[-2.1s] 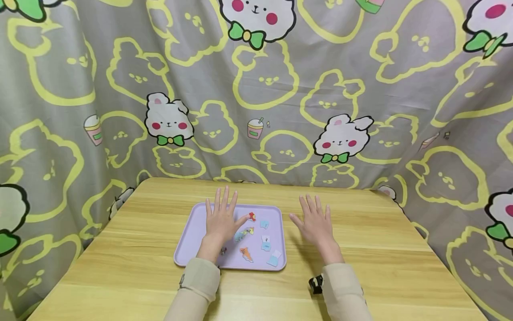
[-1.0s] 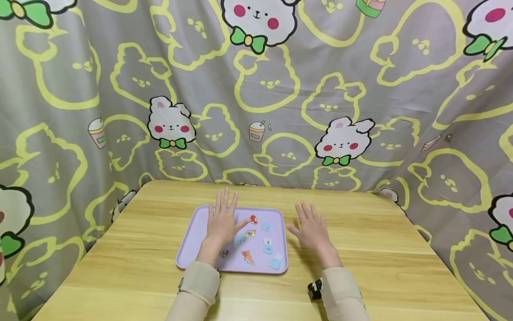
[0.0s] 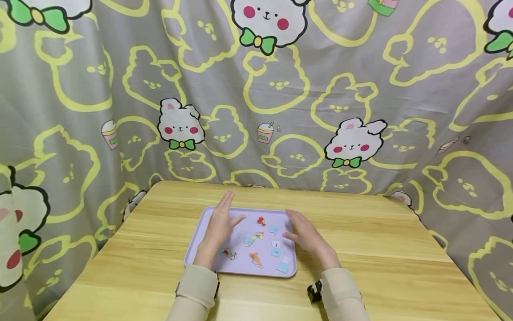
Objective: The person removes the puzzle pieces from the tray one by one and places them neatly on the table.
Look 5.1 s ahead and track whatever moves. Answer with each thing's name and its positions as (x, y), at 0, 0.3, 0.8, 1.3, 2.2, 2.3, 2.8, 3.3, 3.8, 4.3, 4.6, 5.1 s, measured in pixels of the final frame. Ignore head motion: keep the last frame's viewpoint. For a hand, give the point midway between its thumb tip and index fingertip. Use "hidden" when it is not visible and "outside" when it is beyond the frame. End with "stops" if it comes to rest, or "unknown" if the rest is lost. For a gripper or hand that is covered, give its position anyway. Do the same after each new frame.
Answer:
small light blue puzzle piece: (273, 229) (273, 229) (273, 229) (273, 229) (276, 228) (275, 229) (274, 229) (274, 227) (277, 224) (280, 223) (284, 224) (292, 224)
left hand: (239, 204) (232, 204) (214, 208) (202, 215) (195, 235) stops
right hand: (286, 223) (281, 223) (276, 225) (275, 227) (275, 232) (275, 232) (275, 233) (275, 229) (277, 227) (281, 226) (286, 226) (295, 227)

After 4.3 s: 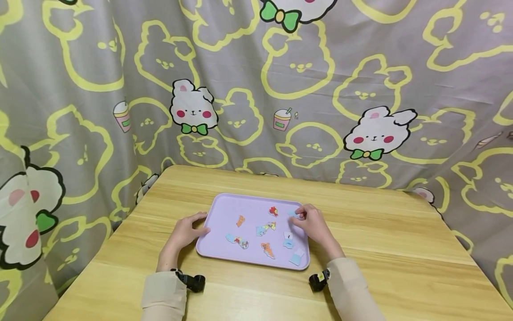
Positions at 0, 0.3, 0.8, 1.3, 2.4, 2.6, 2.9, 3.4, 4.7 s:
small light blue puzzle piece: (293, 215) (297, 215) (306, 216) (316, 218) (315, 225) stops
right hand: (295, 218) (299, 218) (309, 219) (318, 222) (319, 230) (319, 230) (319, 230) (315, 225) (279, 212)

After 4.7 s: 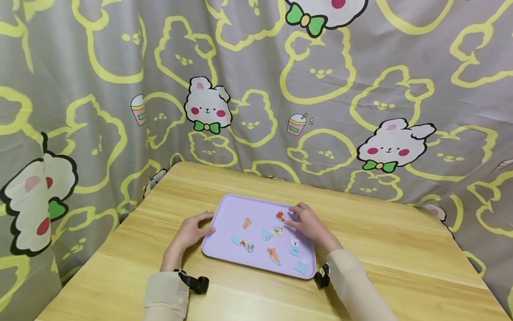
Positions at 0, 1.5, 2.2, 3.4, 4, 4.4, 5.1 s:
red and yellow puzzle piece: (281, 216) (280, 219) (281, 216) (291, 218) (299, 220) (308, 223) (323, 227)
right hand: (287, 218) (280, 223) (282, 220) (293, 223) (301, 224) (310, 228) (326, 232)

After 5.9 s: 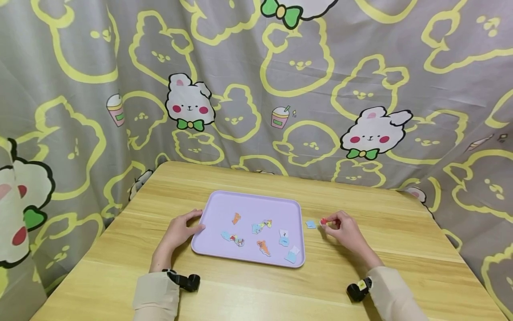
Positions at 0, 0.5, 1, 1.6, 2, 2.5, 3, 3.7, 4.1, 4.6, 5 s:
right hand: (327, 226) (328, 228) (329, 230) (328, 229) (320, 226) (305, 228) (293, 232) (285, 242) (285, 242) (284, 241) (279, 238)

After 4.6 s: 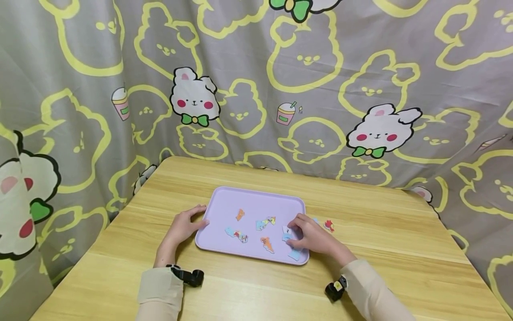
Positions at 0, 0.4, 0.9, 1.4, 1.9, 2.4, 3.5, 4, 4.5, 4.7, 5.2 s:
white and blue puzzle piece with a dark mark: (287, 234) (282, 232) (283, 228) (286, 227) (294, 224) (306, 224) (329, 224) (337, 227) (343, 228) stops
right hand: (288, 238) (283, 235) (284, 233) (288, 231) (296, 229) (308, 227) (331, 228) (339, 231) (345, 232) stops

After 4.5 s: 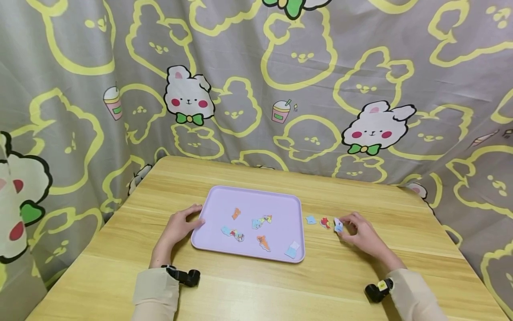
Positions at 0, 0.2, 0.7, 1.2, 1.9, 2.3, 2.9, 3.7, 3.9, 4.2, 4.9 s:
blue and pale lavender puzzle piece: (292, 250) (292, 250) (292, 250) (292, 250) (292, 250) (292, 250) (292, 250) (292, 250) (291, 248) (289, 246) (287, 237)
right hand: (340, 229) (340, 230) (340, 230) (340, 230) (324, 233) (310, 239) (295, 249) (293, 252) (292, 250) (290, 248) (288, 239)

